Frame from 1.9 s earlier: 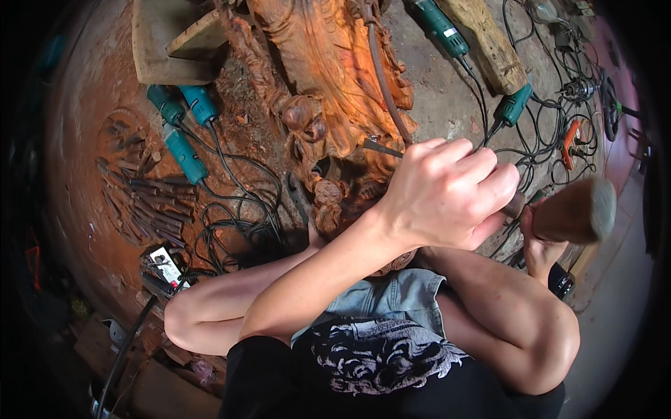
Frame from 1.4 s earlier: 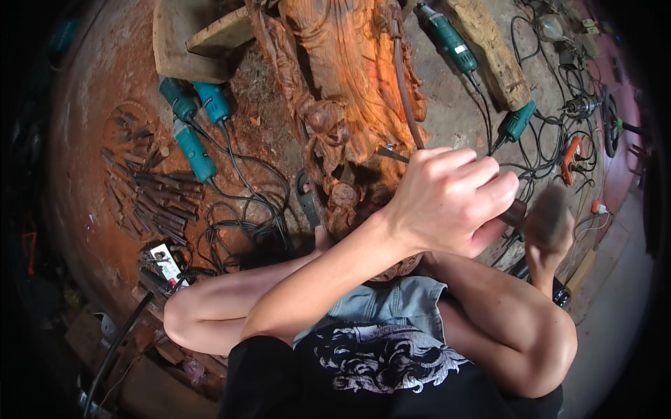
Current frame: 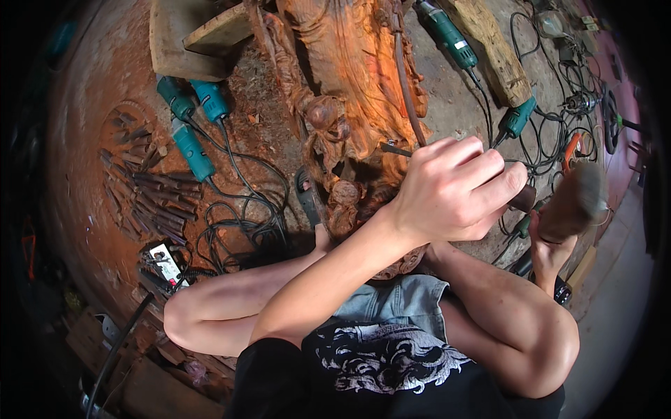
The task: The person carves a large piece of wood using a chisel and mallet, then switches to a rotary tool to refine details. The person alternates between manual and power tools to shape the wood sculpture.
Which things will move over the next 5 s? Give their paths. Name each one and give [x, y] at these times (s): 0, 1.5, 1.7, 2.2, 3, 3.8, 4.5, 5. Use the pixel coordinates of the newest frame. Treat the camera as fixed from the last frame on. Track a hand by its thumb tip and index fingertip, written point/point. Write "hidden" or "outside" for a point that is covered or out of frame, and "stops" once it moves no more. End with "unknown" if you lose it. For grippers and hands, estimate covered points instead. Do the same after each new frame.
wood-handled chisel: [446, 170] [441, 185] [441, 180] [463, 221] [402, 210] [377, 237] [466, 237] [440, 181]
wooden club mallet: [569, 206] [559, 233] [561, 228] [540, 197] [484, 205] [542, 258] [509, 200] [547, 185]
left hand: [489, 190]/[515, 172] [486, 210]/[498, 190] [477, 206]/[495, 184] [497, 229]/[530, 214] [427, 269]/[383, 258] [407, 215]/[374, 236] [493, 243]/[491, 237] [488, 203]/[490, 190]
right hand: [490, 268]/[518, 244] [476, 288]/[503, 255] [486, 275]/[515, 241] [514, 218]/[538, 193] [499, 236]/[516, 196] [539, 221]/[556, 244] [522, 227]/[541, 187] [511, 229]/[530, 198]

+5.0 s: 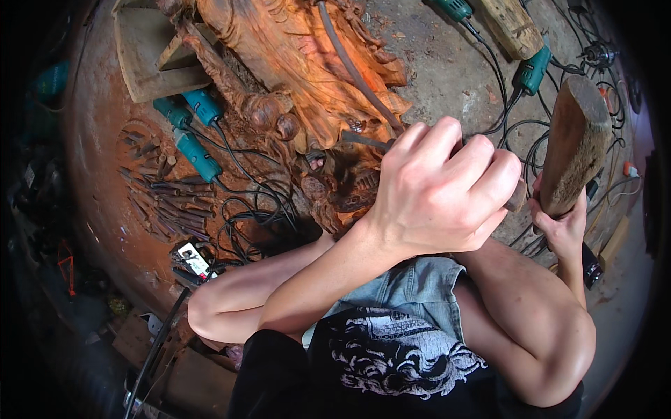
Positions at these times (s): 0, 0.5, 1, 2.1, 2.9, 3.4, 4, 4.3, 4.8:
wood-handled chisel: [425, 162] [420, 164] [412, 179] [407, 225] [406, 183] [421, 158] [422, 180] [419, 164] [438, 213]
wooden club mallet: [571, 152] [569, 153] [583, 254] [557, 249] [560, 254] [549, 199] [545, 235] [572, 239] [559, 177]
left hand: [488, 185]/[487, 170] [497, 191]/[491, 179] [498, 205]/[467, 194] [463, 284]/[448, 279] [475, 235]/[451, 221] [474, 200]/[488, 177] [474, 217]/[466, 208] [471, 211]/[471, 198] [484, 236]/[492, 224]
right hand: [532, 204]/[552, 168] [535, 209]/[565, 163] [526, 219]/[563, 190] [560, 188]/[592, 187] [515, 244]/[539, 220] [494, 259]/[520, 236] [492, 273]/[519, 244] [477, 272]/[502, 241] [526, 202]/[554, 160]

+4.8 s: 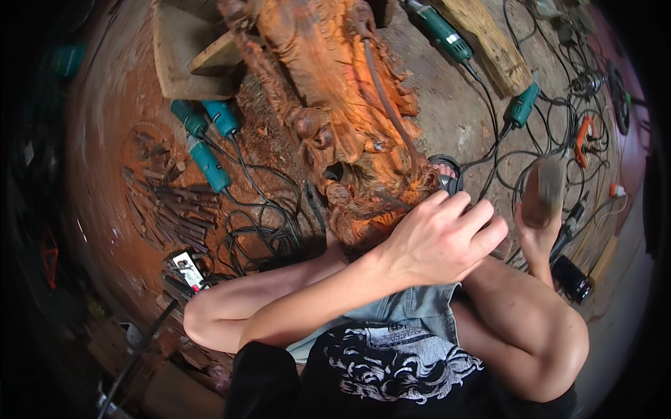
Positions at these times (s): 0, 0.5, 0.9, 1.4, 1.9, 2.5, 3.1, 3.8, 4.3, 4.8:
wood-handled chisel: [440, 222] [329, 94] [330, 99] [320, 64] [311, 114] hidden hidden hidden [337, 266] [355, 251]
wooden club mallet: [543, 194] [531, 140] [529, 139] [571, 63] [441, 30] [464, 156] [584, 321] [597, 127] [528, 187] [501, 163]
left hand: [480, 241]/[486, 228] [334, 27]/[311, 94] [381, 69]/[341, 118] [367, 46]/[351, 79] [370, 91]/[342, 133] [315, 141]/[319, 136] [317, 148]/[315, 142] [326, 188]/[330, 209] [350, 228]/[346, 252] [368, 220]/[363, 242]
right hand: [515, 219]/[538, 180] [518, 206]/[537, 158] [524, 205]/[544, 151] [491, 288]/[509, 227] [483, 314]/[488, 269] [514, 349]/[533, 278] [598, 215]/[632, 210] [493, 297]/[538, 259] [563, 188]/[590, 150] [553, 186]/[565, 145]

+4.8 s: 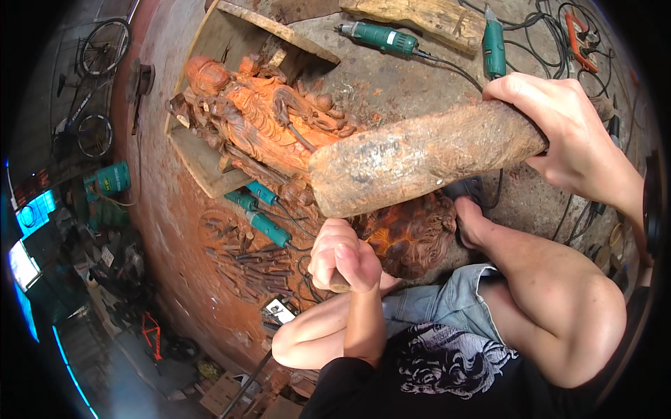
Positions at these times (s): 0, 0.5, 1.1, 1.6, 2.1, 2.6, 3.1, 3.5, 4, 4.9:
wood-handled chisel: [339, 267] [358, 266] [367, 250] [337, 239] [337, 243] [331, 233] [347, 236] [344, 239] [322, 249] [343, 244]
wooden club mallet: [440, 152] [460, 148] [482, 157] [469, 249] [462, 275] [448, 306] [441, 339] [451, 307] [455, 298] [457, 298]
left hand: [337, 245]/[350, 259] [367, 244]/[368, 255] [382, 232]/[381, 247] [342, 233]/[347, 245] [341, 233]/[345, 249] [307, 252]/[334, 253] [337, 244]/[356, 242] [342, 233]/[351, 231] [333, 249]/[302, 258] [360, 240]/[348, 268]
right hand: [524, 137]/[497, 91] [528, 145]/[497, 100] [538, 164]/[515, 123] [507, 274]/[461, 240] [492, 256]/[452, 254] [496, 297]/[467, 279] [476, 247]/[438, 305] [496, 244]/[449, 281] [513, 313]/[480, 268] [516, 286]/[487, 259]

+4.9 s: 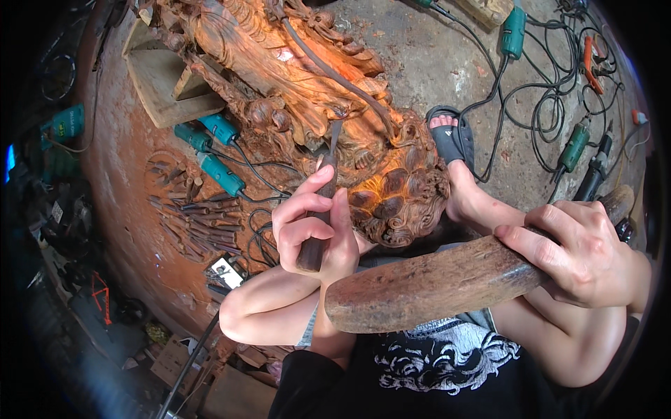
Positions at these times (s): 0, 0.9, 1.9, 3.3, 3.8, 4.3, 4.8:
wood-handled chisel: [323, 194] [329, 183] [337, 186] [349, 194] [343, 197] [359, 184] [358, 169]
wooden club mallet: [467, 274] [521, 298] [497, 281] [527, 313] [509, 263] [512, 247] [509, 235]
left hand: [345, 191]/[327, 227] [351, 180]/[338, 200] [359, 183]/[355, 200] [361, 179]/[367, 199] [360, 185]/[366, 184] [378, 178]/[383, 174] [389, 187]/[393, 165]
right hand: [532, 265]/[511, 229] [523, 190]/[512, 250] [513, 198]/[519, 236] [538, 265]/[524, 246] [528, 281]/[532, 220] [517, 238]/[533, 224] [552, 198]/[545, 199]

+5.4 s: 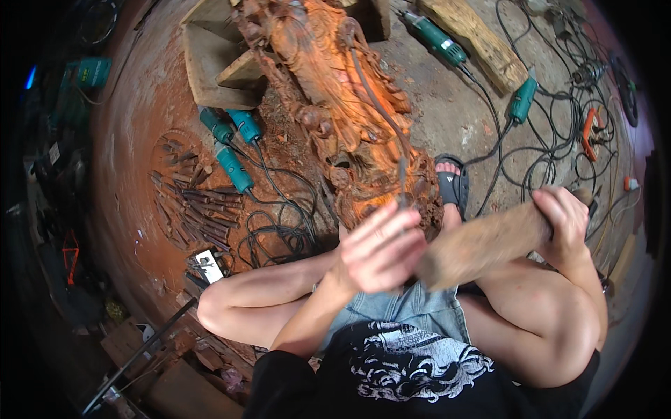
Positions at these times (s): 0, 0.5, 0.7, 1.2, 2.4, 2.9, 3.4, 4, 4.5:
wood-handled chisel: [406, 215] [219, 176] [233, 174] hidden hidden hidden hidden hidden hidden
wooden club mallet: [498, 239] [457, 123] [453, 111] [443, 98] stops
dark green rotary tool: [569, 203] [569, 203] [569, 203] [569, 203] [567, 206] [521, 220] [488, 175] [487, 171] [486, 170]
left hand: [414, 249]/[422, 239] [232, 171]/[228, 168] [244, 171]/[244, 166] [235, 199]/[233, 190] [296, 105]/[286, 96] [502, 208]/[516, 186] [476, 178]/[489, 159] [469, 163]/[483, 138] [471, 155]/[478, 143]
right hand: [530, 217]/[537, 186] [449, 141]/[456, 116] [438, 124]/[449, 102] [447, 120]/[455, 91] [552, 200]/[551, 204] [534, 265]/[552, 199] [501, 229]/[507, 156] [501, 214]/[508, 147] [501, 214]/[509, 145]

